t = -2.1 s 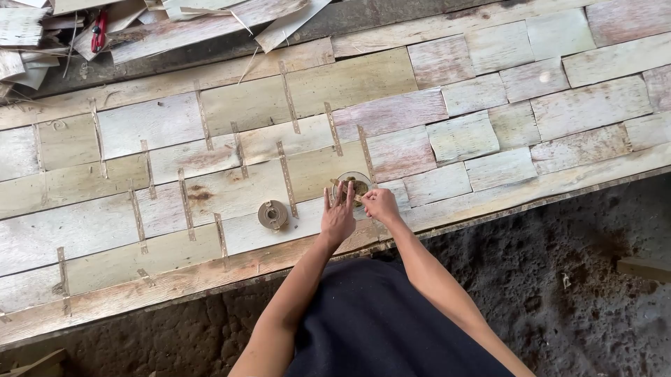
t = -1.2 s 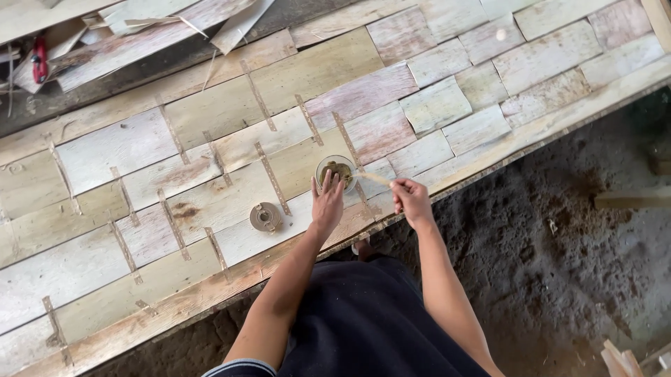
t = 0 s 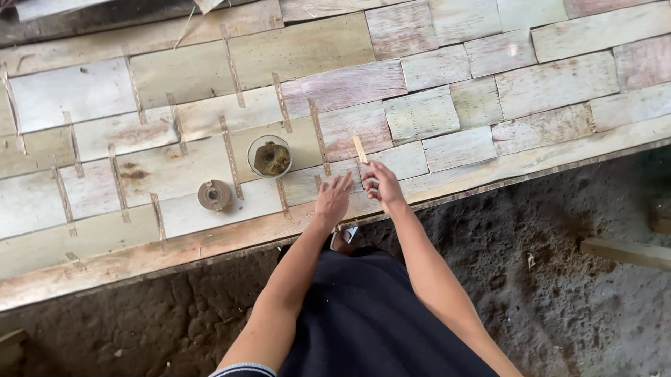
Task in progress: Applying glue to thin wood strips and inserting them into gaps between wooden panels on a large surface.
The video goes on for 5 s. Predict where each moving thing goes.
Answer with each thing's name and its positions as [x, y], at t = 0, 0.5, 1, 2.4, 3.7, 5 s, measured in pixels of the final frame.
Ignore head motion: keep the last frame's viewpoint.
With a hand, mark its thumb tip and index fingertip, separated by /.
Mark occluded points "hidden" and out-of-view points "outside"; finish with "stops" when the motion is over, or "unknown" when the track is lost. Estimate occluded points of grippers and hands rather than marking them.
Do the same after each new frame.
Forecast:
strip of perforated brown tape: [360, 150] [356, 168] [360, 170] stops
left hand: [346, 199]/[353, 183] [346, 189]/[348, 185] [344, 188]/[351, 160] [347, 186]/[353, 153] [354, 213]/[367, 184] [362, 211]/[366, 185]
right hand: [372, 162]/[365, 162] [371, 188]/[364, 186] [370, 193]/[366, 191] [373, 199]/[367, 196] [374, 178]/[355, 160] [383, 196]/[364, 189]

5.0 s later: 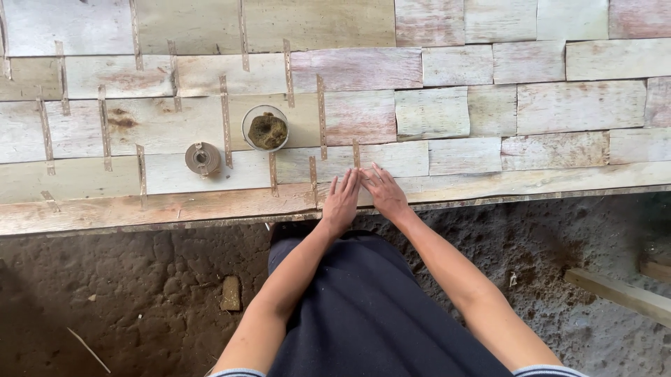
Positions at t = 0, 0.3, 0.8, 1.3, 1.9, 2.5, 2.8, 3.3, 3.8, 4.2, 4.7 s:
left hand: [351, 200]/[360, 174] [347, 200]/[359, 174] [345, 201]/[359, 183] [345, 200]/[358, 183] [343, 201]/[357, 183] [348, 202]/[358, 186] [349, 205]/[359, 190] [343, 211]/[357, 187] [347, 210]/[353, 201] [281, 179]/[276, 184] [202, 173]/[209, 141]
right hand: [376, 188]/[358, 178] [376, 188]/[358, 177] [378, 188]/[356, 180] [363, 177]/[351, 158] [360, 175]/[354, 153] [355, 165]/[352, 146] [356, 158]/[353, 149] [352, 153]/[349, 152] [353, 163]/[353, 153] [346, 155]/[354, 148] [278, 140]/[279, 139]

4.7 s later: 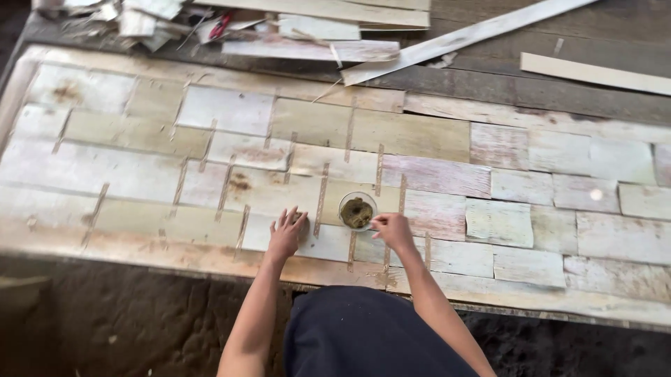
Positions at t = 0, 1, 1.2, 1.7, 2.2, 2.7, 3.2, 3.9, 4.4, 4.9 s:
roll of brown paper tape: [296, 223] [335, 217] [334, 217] [331, 224] [332, 225] [329, 227] [310, 221] [300, 224] stops
short strip of perforated brown tape: hidden hidden hidden [339, 220] [342, 222] [341, 225] [368, 216] [357, 211] stops
left hand: [293, 240]/[306, 214] [341, 235]/[345, 198] [340, 238]/[342, 201] [340, 232]/[340, 214] [340, 231]/[342, 218] [338, 228]/[346, 228] [321, 230]/[310, 209] [309, 237]/[303, 210] stops
right hand: [372, 225]/[371, 224] [340, 220]/[342, 206] [339, 223]/[343, 214] [342, 227]/[344, 215] [342, 231]/[344, 224] [338, 228]/[339, 222] [367, 216]/[373, 213] [366, 207]/[358, 201] [346, 234]/[355, 214] [348, 237]/[355, 215]

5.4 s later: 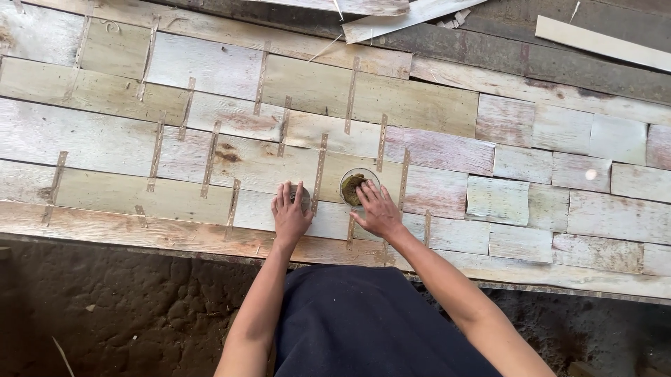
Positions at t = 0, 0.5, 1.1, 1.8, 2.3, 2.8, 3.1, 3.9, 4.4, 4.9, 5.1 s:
short strip of perforated brown tape: [361, 187] [360, 186] [362, 191] [363, 185] [363, 178] [398, 152] [432, 111] [419, 54] stops
left hand: [308, 214]/[301, 182] [308, 214]/[300, 182] [308, 214]/[301, 182] [309, 214]/[302, 183] [309, 214]/[301, 182] [311, 174]/[307, 152] [361, 124]/[366, 113] [399, 82]/[403, 66] [396, 90]/[403, 67] stops
right hand: [350, 214]/[356, 190] [347, 215]/[355, 192] [352, 204]/[355, 188] [372, 181]/[373, 180] [371, 180]/[372, 179] [402, 160]/[403, 159] [436, 120]/[434, 121] [424, 63]/[421, 68] stops

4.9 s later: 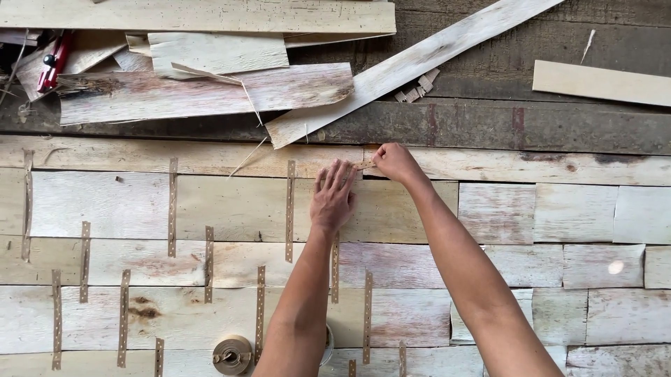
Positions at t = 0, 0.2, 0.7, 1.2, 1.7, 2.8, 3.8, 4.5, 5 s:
short strip of perforated brown tape: [363, 165] [362, 165] [359, 167] [359, 168] [369, 168] [369, 167] [368, 179] hidden hidden
tiny pale wood splinter: hidden hidden [397, 173] [397, 173] [397, 177] [433, 64] [427, 66] stops
left hand: [350, 193]/[357, 169] [350, 193]/[357, 168] [350, 193]/[357, 169] [347, 194]/[357, 168] [347, 193]/[360, 168] [346, 194]/[355, 168] [335, 231]/[348, 220] outside [232, 374]/[225, 357]
right hand: [376, 158]/[375, 164] [374, 161]/[376, 164] [379, 184]/[357, 166] [378, 190]/[364, 163] [391, 183]/[399, 171] [415, 137]/[403, 131] [414, 322]/[406, 321] [378, 332]/[368, 324] outside

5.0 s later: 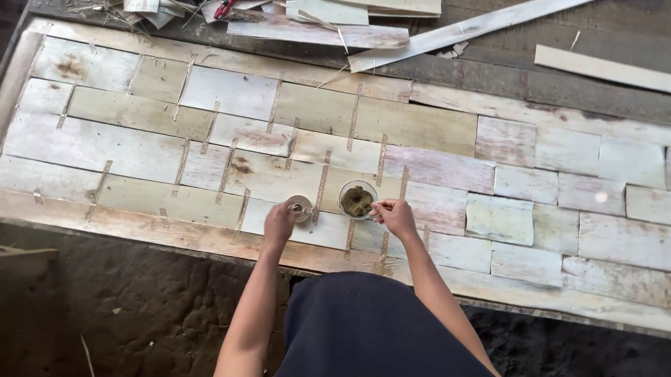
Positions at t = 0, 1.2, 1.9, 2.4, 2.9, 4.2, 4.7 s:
roll of brown paper tape: [298, 208] [317, 201] [314, 209] [310, 214] [312, 214] [314, 218] [315, 220]
left hand: [300, 216]/[296, 205] [321, 219]/[322, 184] [322, 227]/[318, 201] [324, 216]/[329, 204] [322, 220]/[326, 206] [321, 213]/[332, 212] [314, 209]/[332, 214]
right hand: [374, 205]/[373, 206] [323, 208]/[324, 193] [325, 206]/[326, 203] [334, 201]/[336, 192] [321, 215]/[327, 199] [321, 213]/[327, 208] [317, 211]/[330, 204]

